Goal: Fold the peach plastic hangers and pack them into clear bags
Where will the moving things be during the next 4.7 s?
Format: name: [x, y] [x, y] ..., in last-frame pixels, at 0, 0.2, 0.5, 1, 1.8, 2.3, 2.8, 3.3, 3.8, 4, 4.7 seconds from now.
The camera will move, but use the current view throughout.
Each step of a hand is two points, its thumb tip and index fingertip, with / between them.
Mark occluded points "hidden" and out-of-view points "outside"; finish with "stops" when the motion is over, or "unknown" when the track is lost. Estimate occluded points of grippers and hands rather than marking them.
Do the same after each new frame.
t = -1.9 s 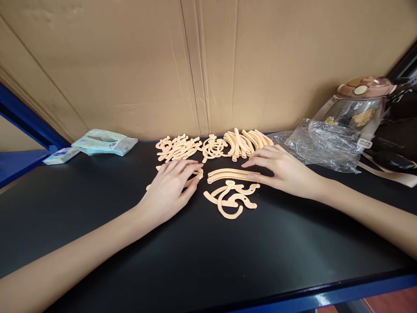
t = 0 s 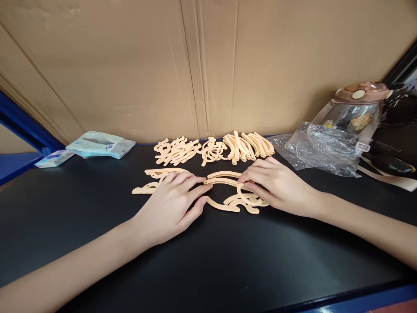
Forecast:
peach curved hanger arm: [231, 174] [231, 174] [228, 171] [222, 182] [213, 221] [193, 212] [213, 205] [203, 196] [205, 206] [209, 205] [211, 203]
peach hanger hook: [239, 189] [239, 191] [236, 180] [236, 191] [241, 174] [246, 164] [249, 163] [251, 167] [247, 171] [246, 173] [246, 177]
left hand: [205, 198]/[213, 188] [205, 197]/[215, 187] [198, 189]/[212, 173] [196, 181]/[201, 168] [209, 184]/[211, 178] [217, 185]/[224, 186] [244, 218]/[251, 201] [234, 211]/[243, 200] [236, 220]/[245, 207] [236, 223]/[245, 213] [229, 226]/[245, 226]
right hand: [247, 184]/[241, 187] [245, 185]/[241, 186] [249, 177]/[249, 178] [241, 198]/[244, 208] [244, 186]/[246, 191] [248, 178]/[252, 178] [252, 177]/[252, 170] [250, 186]/[250, 182] [249, 191]/[251, 188] [247, 193]/[247, 188] [248, 196]/[248, 190]

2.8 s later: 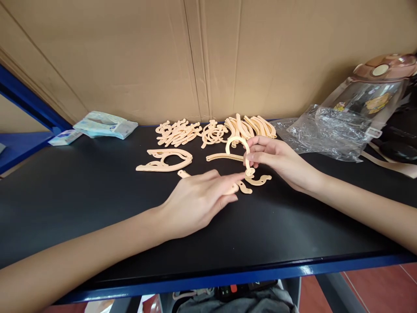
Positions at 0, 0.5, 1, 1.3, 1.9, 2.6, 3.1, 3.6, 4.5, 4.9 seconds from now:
peach curved hanger arm: [207, 183] [199, 174] [199, 182] [203, 181] [205, 180] [196, 178] [195, 176] [195, 180] [200, 179] [204, 183]
peach hanger hook: [244, 143] [245, 146] [240, 150] [239, 152] [239, 155] [241, 153] [253, 143] [248, 145] [243, 154] [240, 151]
left hand: [234, 193]/[243, 180] [226, 186]/[235, 178] [227, 195]/[236, 183] [227, 197]/[234, 188] [220, 199]/[233, 199] [223, 201]/[227, 205] [223, 182]/[229, 172] [220, 180]/[224, 169] [222, 180]/[221, 183] [228, 187]/[226, 177]
right hand: [246, 157]/[247, 150] [242, 164]/[243, 161] [240, 169]/[243, 166] [238, 171]/[240, 167] [238, 173]/[240, 168] [238, 169]/[241, 164] [241, 162]/[251, 162] [242, 161]/[241, 138] [243, 159]/[233, 153] [237, 165]/[232, 165]

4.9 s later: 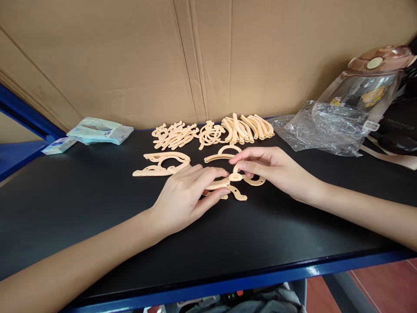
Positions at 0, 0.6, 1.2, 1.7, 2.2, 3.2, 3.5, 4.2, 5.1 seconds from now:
peach curved hanger arm: [203, 186] [199, 188] [196, 186] [203, 178] [205, 182] [203, 185] [204, 184] [191, 181] [181, 213]
peach hanger hook: [238, 151] [243, 153] [245, 152] [237, 151] [231, 152] [240, 152] [244, 149] [226, 153] [205, 150]
left hand: [227, 189]/[225, 179] [225, 187]/[227, 183] [210, 183]/[221, 172] [220, 182]/[226, 169] [223, 188]/[229, 172] [223, 193]/[242, 184] [221, 187]/[231, 180] [212, 175]/[215, 166] [213, 177]/[214, 170]
right hand: [236, 166]/[231, 167] [230, 188]/[226, 183] [231, 192]/[231, 184] [237, 177]/[233, 165] [234, 181]/[226, 171] [233, 186]/[232, 185] [233, 179]/[226, 164] [239, 173]/[228, 158] [244, 159]/[240, 159]

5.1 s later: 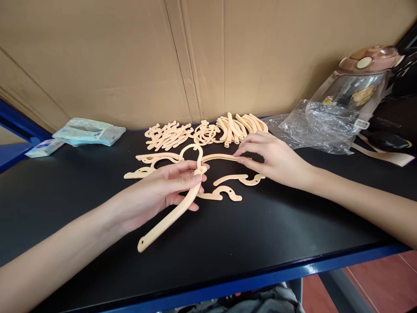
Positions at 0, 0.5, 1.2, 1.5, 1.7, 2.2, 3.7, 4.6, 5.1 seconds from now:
peach curved hanger arm: [225, 156] [229, 157] [226, 151] [228, 160] [228, 154] [232, 175] [231, 180] stops
peach hanger hook: [199, 150] [189, 156] [195, 156] [198, 156] [200, 156] [207, 153] [212, 158] [207, 154] [209, 153]
left hand: [206, 179]/[208, 171] [207, 178]/[203, 172] [210, 179]/[208, 166] [211, 179]/[211, 170] [212, 180]/[213, 170] [213, 184]/[218, 183] [213, 183]/[220, 179] [212, 186]/[217, 185] [212, 181]/[218, 176]
right hand: [238, 159]/[235, 159] [249, 147]/[246, 156] [239, 154]/[238, 156] [236, 161]/[230, 154] [238, 157]/[234, 158] [231, 180]/[238, 181] [231, 180]/[225, 178] [230, 186]/[220, 178] [230, 186]/[224, 178]

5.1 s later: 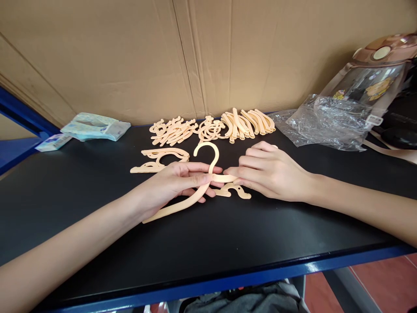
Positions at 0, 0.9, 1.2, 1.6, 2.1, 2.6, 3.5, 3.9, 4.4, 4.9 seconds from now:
peach curved hanger arm: [179, 207] [183, 207] [187, 207] [193, 207] [221, 192] [220, 194] [225, 173] [224, 165] [232, 160] [230, 161]
peach curved hanger arm: [236, 178] [225, 153] [220, 155] [223, 152] [232, 136] [219, 158] [223, 149] [223, 148] [232, 149] [231, 151]
peach hanger hook: [214, 148] [217, 149] [215, 151] [220, 153] [232, 140] [215, 162] [218, 154] [220, 152] [229, 152] [229, 154]
left hand: [217, 176]/[223, 171] [220, 181]/[226, 185] [221, 184]/[229, 183] [224, 189]/[231, 187] [226, 194]/[227, 193] [227, 194]/[226, 178] [215, 171]/[216, 168] [211, 163]/[211, 171] [213, 166]/[218, 170] [214, 175]/[216, 178]
right hand: [236, 181]/[229, 174] [236, 179]/[222, 166] [230, 193]/[216, 169] [227, 193]/[225, 177] [241, 163]/[239, 158] [236, 187]/[232, 172] [236, 178]/[239, 163] [237, 170]/[231, 146] [241, 163]/[236, 148] [243, 163]/[233, 150]

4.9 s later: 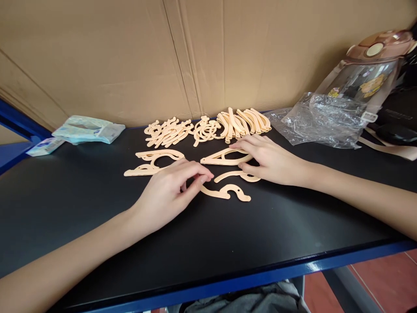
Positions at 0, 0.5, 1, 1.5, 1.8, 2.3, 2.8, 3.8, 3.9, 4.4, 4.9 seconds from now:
peach notched hanger end piece: [240, 174] [240, 174] [239, 171] [235, 165] [233, 168] [226, 180] [214, 168] [213, 188] [212, 188] [199, 180] [199, 176]
left hand: [209, 176]/[212, 180] [213, 192]/[223, 185] [210, 189]/[224, 179] [208, 183]/[219, 171] [206, 180]/[215, 172] [215, 186]/[219, 177] [200, 170]/[206, 167] [220, 196]/[215, 193] [218, 195]/[213, 194] [207, 180]/[198, 186] [208, 177]/[201, 185]
right hand: [240, 164]/[229, 151] [237, 162]/[228, 151] [233, 177]/[237, 171] [234, 171]/[241, 172] [230, 176]/[240, 177] [224, 186]/[238, 191] [229, 179]/[236, 178] [227, 192]/[238, 190] [227, 191]/[237, 190] [233, 169]/[226, 159] [231, 179]/[220, 161]

